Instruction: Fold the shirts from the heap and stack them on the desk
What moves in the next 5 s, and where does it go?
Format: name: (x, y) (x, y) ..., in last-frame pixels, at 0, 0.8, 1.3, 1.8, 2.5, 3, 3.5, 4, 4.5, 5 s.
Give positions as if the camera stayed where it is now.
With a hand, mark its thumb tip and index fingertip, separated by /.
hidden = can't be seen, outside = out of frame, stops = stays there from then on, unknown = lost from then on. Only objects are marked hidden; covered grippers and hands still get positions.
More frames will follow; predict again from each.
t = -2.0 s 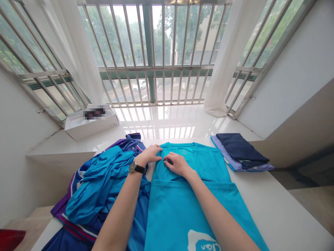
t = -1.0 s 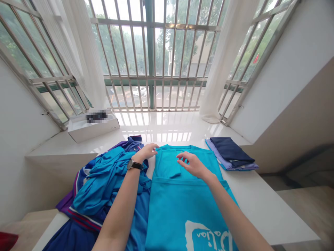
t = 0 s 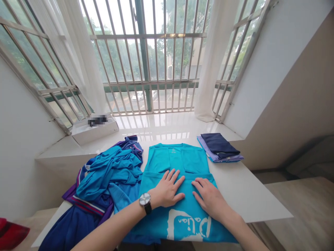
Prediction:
left hand: (185, 196)/(186, 177) (200, 176)/(198, 163) (200, 176)/(197, 164) (200, 176)/(197, 164) (212, 179)/(208, 168) (211, 181)/(206, 169) (182, 217)/(183, 199) (137, 236)/(145, 227) (151, 239)/(157, 229) (144, 224)/(155, 220)
right hand: (194, 191)/(190, 185) (200, 155)/(203, 155) unknown

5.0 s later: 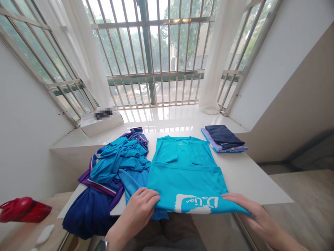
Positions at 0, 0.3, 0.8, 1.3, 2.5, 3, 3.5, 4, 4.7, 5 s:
turquoise T-shirt with white print: (186, 176) (186, 178) (189, 171) (187, 164) (186, 164) (186, 164) (184, 160) (183, 156) stops
left hand: (152, 203)/(162, 200) (147, 203)/(155, 201) (158, 154)/(157, 156) (160, 147)/(158, 149) (157, 145)/(156, 146) (156, 148)/(155, 146) (160, 145)/(160, 142) unknown
right hand: (237, 209)/(223, 200) (241, 218)/(227, 211) (224, 166)/(225, 171) (210, 153)/(210, 157) (208, 151)/(213, 155) (212, 157)/(214, 158) (202, 146)/(200, 145) (187, 146)/(189, 140) (194, 147)/(196, 141) (195, 147)/(198, 140)

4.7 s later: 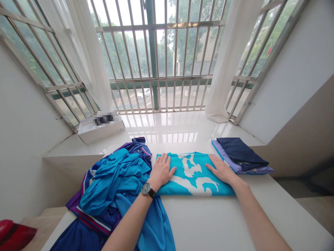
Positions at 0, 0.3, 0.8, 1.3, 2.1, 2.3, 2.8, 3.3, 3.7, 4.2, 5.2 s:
left hand: (176, 168)/(171, 157) (178, 171)/(171, 158) (178, 168)/(172, 155) (173, 161)/(169, 154) (163, 186)/(158, 183) (178, 166)/(174, 160) (176, 165)/(169, 154) (172, 160)/(168, 153) (167, 156)/(167, 154) stops
right hand: (206, 165)/(207, 156) (207, 165)/(209, 156) (206, 166)/(209, 157) (205, 166)/(210, 156) (205, 165)/(209, 156) (205, 165)/(210, 156) (205, 164)/(212, 155) (208, 160)/(210, 155) stops

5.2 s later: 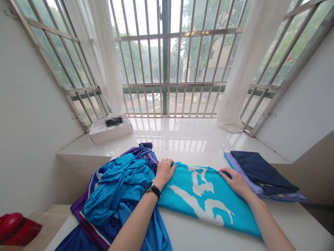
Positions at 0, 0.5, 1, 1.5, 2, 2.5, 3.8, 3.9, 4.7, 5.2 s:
turquoise T-shirt with white print: (202, 195) (202, 194) (202, 194) (203, 194) (203, 194) (202, 193) (202, 193) (202, 193) (201, 191) (201, 186)
left hand: (175, 164)/(174, 164) (173, 162)/(173, 163) (173, 164)/(172, 164) (170, 164)/(169, 163) (169, 164)/(167, 163) (169, 164)/(167, 163) (165, 162)/(168, 161) (168, 163)/(170, 160) (184, 180)/(176, 164) (184, 176)/(176, 162)
right hand: (220, 173)/(219, 173) (219, 171)/(219, 172) (218, 171)/(218, 172) (219, 172)/(219, 172) (220, 172)/(219, 172) (220, 173)/(220, 173) (221, 171)/(221, 168) (219, 174)/(219, 169) (213, 183)/(219, 170) (212, 179)/(219, 168)

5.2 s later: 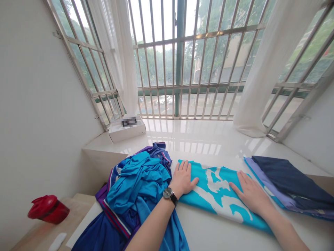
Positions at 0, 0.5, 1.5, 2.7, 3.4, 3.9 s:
turquoise T-shirt with white print: (218, 191) (216, 191) (219, 198) (222, 205) stops
left hand: (199, 178)/(191, 164) (198, 178)/(191, 164) (198, 185)/(190, 169) (198, 203)/(186, 182) (177, 215)/(183, 217) (179, 211)/(184, 208)
right hand: (230, 184)/(237, 173) (231, 185)/(235, 174) (235, 190)/(243, 180) (248, 214)/(255, 198) outside/(274, 236) outside/(276, 238)

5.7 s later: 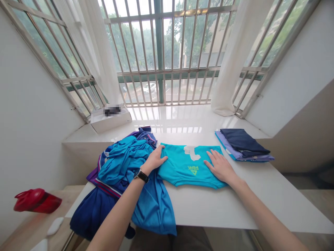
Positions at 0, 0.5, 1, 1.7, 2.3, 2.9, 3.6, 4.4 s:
turquoise T-shirt with white print: (193, 166) (192, 157) (192, 158) (193, 159) stops
left hand: (167, 157)/(166, 148) (162, 150)/(162, 148) (173, 152)/(170, 144) (178, 152)/(170, 143) stops
right hand: (205, 161)/(208, 152) (203, 153)/(204, 145) (204, 152)/(206, 144) (207, 152)/(211, 144) stops

